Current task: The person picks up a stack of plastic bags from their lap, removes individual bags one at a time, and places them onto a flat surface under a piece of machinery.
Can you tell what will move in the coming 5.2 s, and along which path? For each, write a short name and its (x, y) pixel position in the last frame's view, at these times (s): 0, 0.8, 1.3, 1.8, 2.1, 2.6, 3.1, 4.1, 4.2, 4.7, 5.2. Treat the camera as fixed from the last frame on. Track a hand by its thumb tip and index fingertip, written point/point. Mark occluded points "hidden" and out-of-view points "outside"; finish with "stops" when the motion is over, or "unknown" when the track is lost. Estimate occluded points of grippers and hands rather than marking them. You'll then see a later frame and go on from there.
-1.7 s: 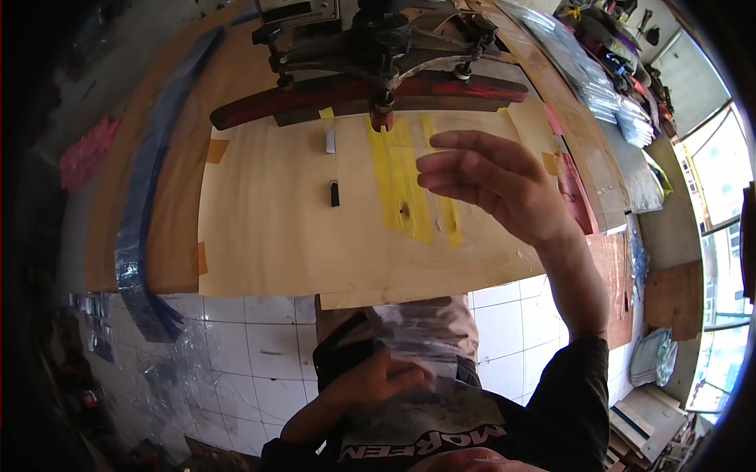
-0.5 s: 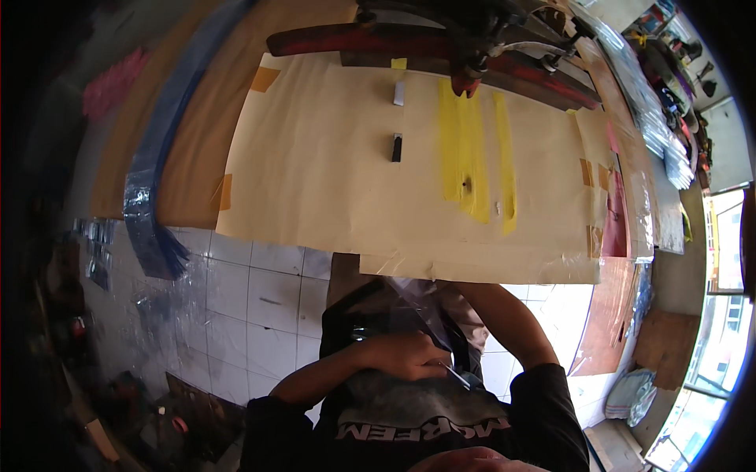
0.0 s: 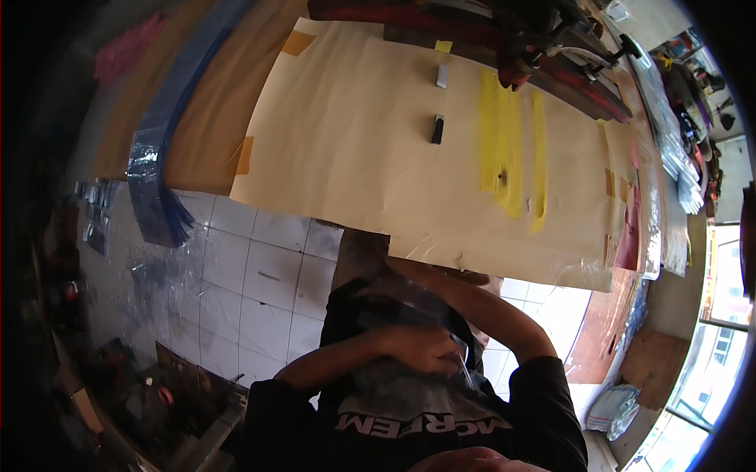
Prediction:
stack of clear plastic bags: (423, 321) (421, 324) (421, 325) (421, 318) (421, 319) (435, 330) (427, 353) (446, 327) stops
clear plastic bag: hidden hidden hidden hidden hidden (477, 255) (514, 171) (487, 175) stops
left hand: (455, 369)/(451, 369) (456, 366)/(450, 367) (456, 366)/(450, 367) (456, 364)/(450, 366) (456, 364)/(451, 364) (445, 366)/(444, 361) (424, 390)/(439, 389) (455, 360)/(466, 354) stops
right hand: (373, 269)/(366, 257) (382, 251)/(383, 236) (383, 251)/(384, 238) (379, 244)/(378, 232) (390, 235)/(388, 223) (568, 255)/(558, 243) (553, 140)/(540, 147) (448, 159)/(478, 114) (448, 160)/(479, 114) (452, 153)/(480, 111) (451, 154)/(479, 110)

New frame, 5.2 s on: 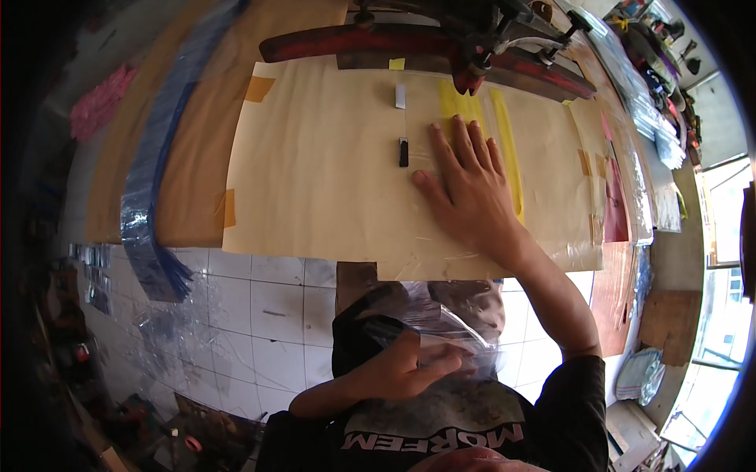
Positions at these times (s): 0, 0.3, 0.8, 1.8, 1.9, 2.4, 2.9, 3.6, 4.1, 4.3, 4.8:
clear plastic bag: (459, 183) (462, 185) (478, 275) hidden hidden hidden hidden hidden hidden hidden hidden
clear plastic bag: hidden hidden hidden hidden (469, 309) (474, 197) (464, 194) (460, 172) (461, 172) (463, 183) (464, 185)
left hand: (458, 362)/(471, 355) (454, 353)/(467, 348) (442, 356)/(454, 350) (445, 353)/(454, 345) (444, 354)/(453, 345) (450, 350)/(461, 338) (451, 370)/(465, 356) (428, 397)/(462, 393) (434, 394)/(460, 391) stops
right hand: (422, 172)/(442, 124) (428, 176)/(445, 127) (521, 249)/(531, 274) (490, 307)/(488, 315) (491, 305)/(489, 312) (454, 197)/(456, 144) (447, 226)/(443, 173) (466, 138)/(469, 115) (474, 141)/(469, 126) (460, 190)/(450, 155) (439, 209)/(437, 151)

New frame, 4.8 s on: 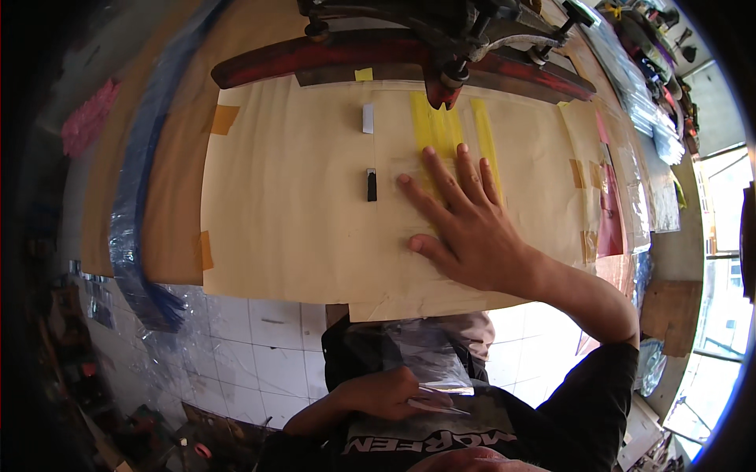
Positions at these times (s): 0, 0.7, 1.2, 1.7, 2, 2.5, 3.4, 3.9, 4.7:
left hand: (420, 405)/(447, 402) (438, 394)/(454, 384) (433, 372)/(448, 362) (435, 372)/(447, 363) (434, 373)/(448, 362) (427, 378)/(439, 367) stops
right hand: (413, 239)/(409, 176) (409, 215)/(425, 152) (393, 178)/(413, 119) (398, 172)/(408, 122) unknown

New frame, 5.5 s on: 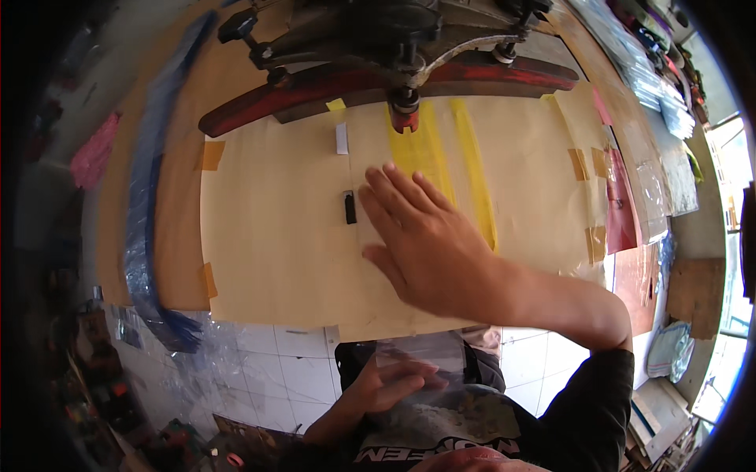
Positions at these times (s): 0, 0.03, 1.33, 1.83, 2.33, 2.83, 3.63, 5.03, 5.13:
stack of clear plastic bags: (419, 363) (419, 364) (423, 358) (422, 350) (433, 358) (436, 362) (415, 350) (416, 367) (416, 368)
clear plastic bag: (416, 242) (416, 251) (451, 327) hidden hidden hidden hidden hidden hidden
clear plastic bag: hidden hidden hidden hidden (456, 350) (465, 230) hidden hidden hidden
left hand: (416, 379)/(429, 370) (417, 378)/(428, 369) (422, 374)/(431, 350) (425, 365)/(430, 338) (468, 373)/(484, 357) (417, 410)/(447, 402) (406, 267)/(399, 250) (460, 410)/(475, 395) (459, 411)/(473, 396)
right hand: (372, 240)/(371, 181) (374, 257)/(370, 195) (476, 309)/(469, 310) (486, 337)/(457, 317) (499, 355)/(467, 339) (540, 154)/(506, 148) (442, 463)/(432, 441) (395, 263)/(393, 249) (394, 266)/(391, 253)

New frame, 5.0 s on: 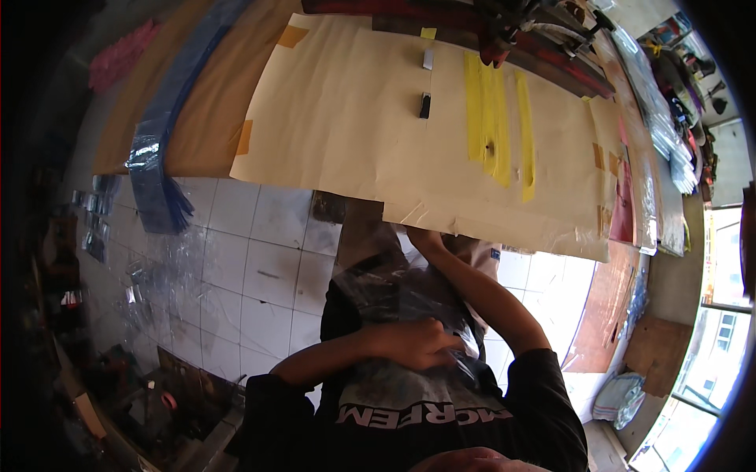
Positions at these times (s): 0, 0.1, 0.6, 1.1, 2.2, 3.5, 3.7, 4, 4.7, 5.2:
stack of clear plastic bags: (413, 307) (413, 308) (433, 317) (443, 312) (440, 310) (447, 336) (448, 331) (450, 325) (449, 288) (445, 290)
clear plastic bag: (384, 245) (384, 246) (469, 198) (475, 175) (465, 175) (708, 310) (540, 142) (483, 180) (472, 139) (472, 138)
left hand: (450, 362)/(467, 350) (450, 362)/(465, 350) (440, 363)/(461, 354) (441, 350)/(471, 346) (439, 351)/(466, 345) (442, 370)/(464, 366) (443, 375)/(466, 371) (451, 369)/(468, 354) (447, 315)/(460, 301) (447, 320)/(461, 300)
right hand: (405, 211)/(407, 198) (404, 214)/(404, 200) (518, 198)/(531, 182) (505, 176)/(528, 168) (512, 184)/(511, 155) (735, 286)/(734, 260) (573, 90)/(569, 70) (479, 176)/(498, 132) (443, 107)/(456, 72) (441, 108)/(457, 73)

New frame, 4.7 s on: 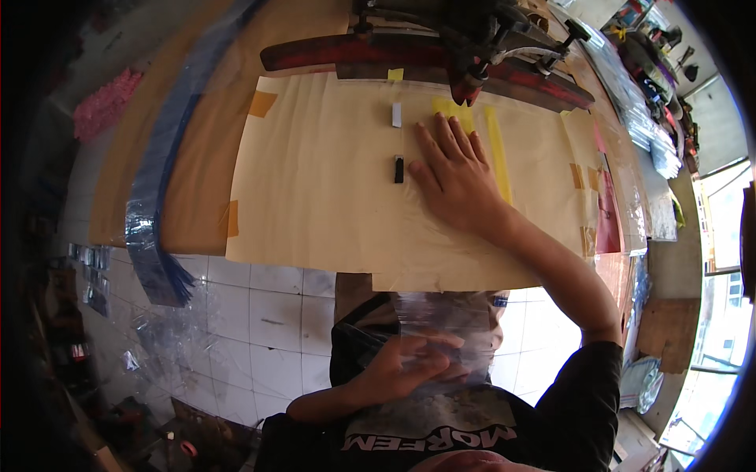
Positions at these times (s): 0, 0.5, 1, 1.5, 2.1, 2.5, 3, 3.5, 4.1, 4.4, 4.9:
stack of clear plastic bags: (443, 336) (440, 337) (443, 336) (444, 336) (441, 337) (441, 335) (431, 332) (434, 331) (426, 327) (436, 324) (456, 327)
clear plastic bag: (449, 189) (449, 189) (449, 190) (450, 190) (450, 189) (450, 189) (457, 329) hidden hidden hidden hidden
clear plastic bag: hidden hidden hidden hidden hidden hidden hidden hidden (484, 318) (465, 230) (454, 201)
left hand: (444, 361)/(455, 345) (445, 364)/(457, 344) (443, 363)/(456, 341) (442, 365)/(455, 344) (442, 366)/(456, 346) (442, 364)/(457, 344) (436, 354)/(447, 340) (436, 351)/(445, 335) (426, 340)/(436, 322) (430, 339)/(438, 331) (472, 349)/(484, 335)

